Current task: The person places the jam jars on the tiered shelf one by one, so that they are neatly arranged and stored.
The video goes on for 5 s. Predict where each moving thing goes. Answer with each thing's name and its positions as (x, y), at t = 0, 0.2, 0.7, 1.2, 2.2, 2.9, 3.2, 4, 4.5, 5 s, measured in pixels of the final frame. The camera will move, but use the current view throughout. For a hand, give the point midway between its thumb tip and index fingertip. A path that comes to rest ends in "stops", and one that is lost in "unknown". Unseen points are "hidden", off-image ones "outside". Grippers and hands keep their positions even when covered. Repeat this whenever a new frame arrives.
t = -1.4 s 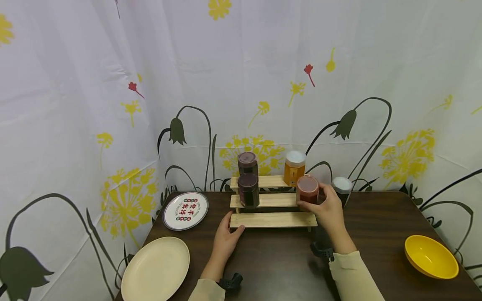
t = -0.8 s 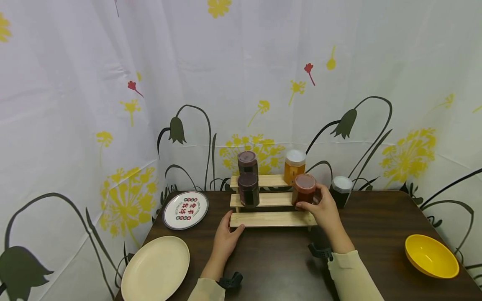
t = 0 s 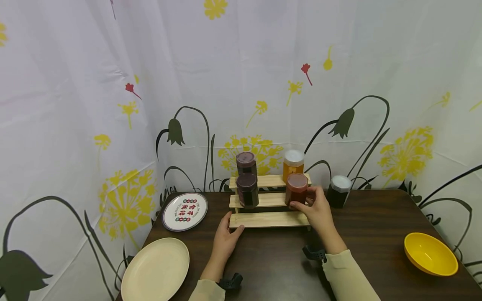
right hand: (288, 195) (288, 194) (287, 193) (290, 190) (335, 181) (334, 192) (332, 192) (329, 193) (328, 194) (323, 195)

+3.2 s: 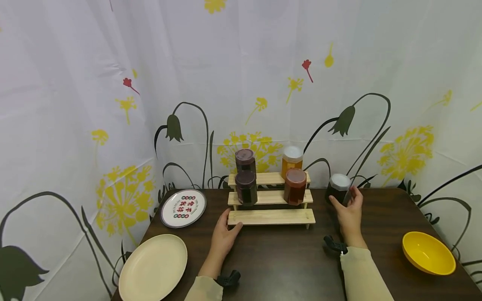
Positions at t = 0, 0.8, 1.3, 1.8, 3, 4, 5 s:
dark jam jar with white lid: (338, 189) (338, 189) (337, 191) (335, 192) (349, 181) (326, 173) (261, 211)
right hand: (331, 190) (328, 191) (327, 192) (322, 193) (336, 181) (315, 174) (250, 211)

